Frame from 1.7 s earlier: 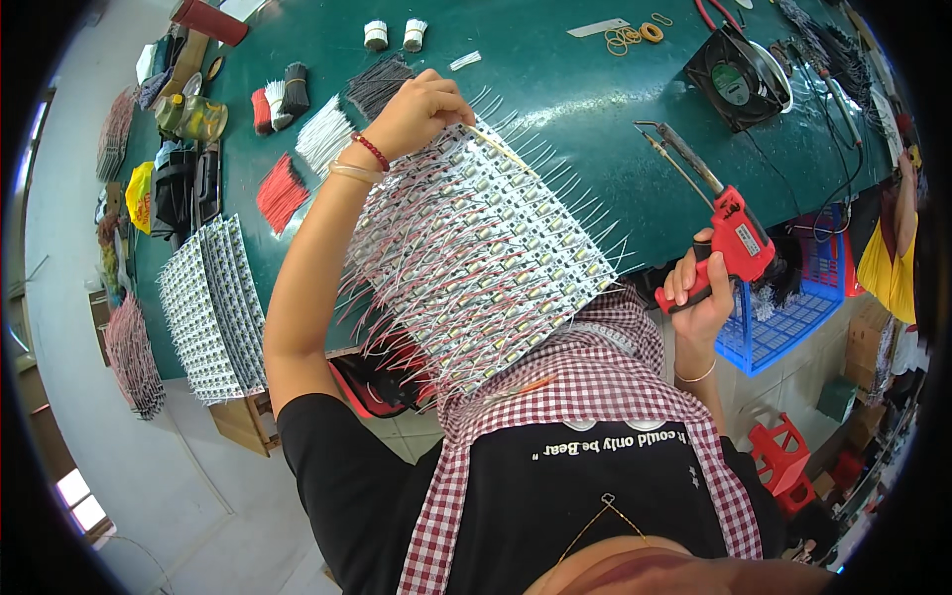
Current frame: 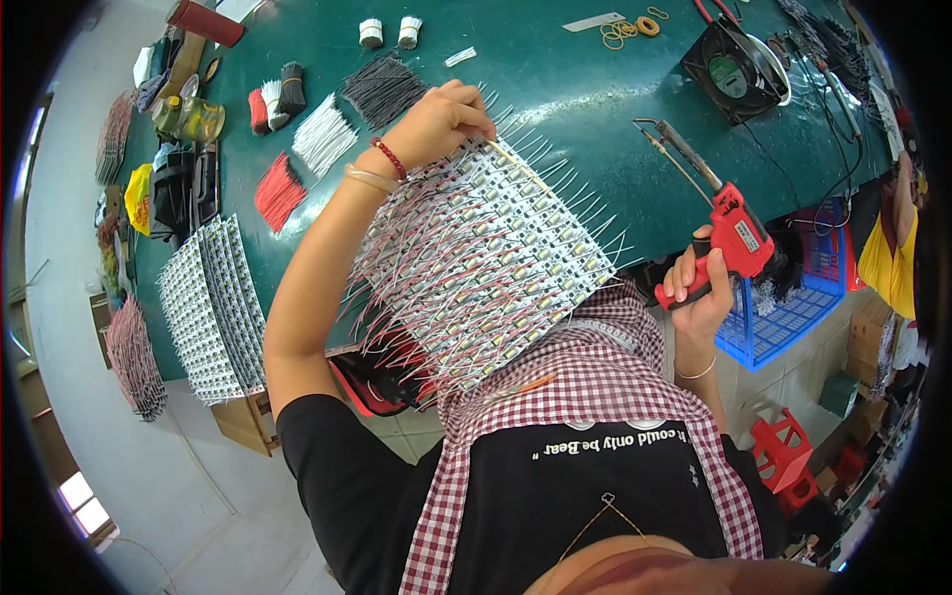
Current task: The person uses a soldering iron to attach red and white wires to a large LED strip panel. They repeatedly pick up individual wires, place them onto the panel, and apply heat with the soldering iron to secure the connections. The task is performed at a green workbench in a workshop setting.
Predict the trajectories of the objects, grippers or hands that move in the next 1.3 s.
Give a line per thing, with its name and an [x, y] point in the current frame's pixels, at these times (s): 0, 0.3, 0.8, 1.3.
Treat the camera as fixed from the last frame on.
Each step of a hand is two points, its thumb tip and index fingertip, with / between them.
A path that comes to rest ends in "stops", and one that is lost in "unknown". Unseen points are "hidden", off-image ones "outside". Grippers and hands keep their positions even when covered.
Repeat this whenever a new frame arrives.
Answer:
red soldering gun: hidden [736, 234] [703, 203] [701, 198]
thin wooden stick: [519, 164] [527, 169] [540, 181] [543, 185]
left hand: [476, 133]/[490, 136] [485, 138]/[501, 141] [499, 144]/[512, 150] [483, 153]/[509, 162]

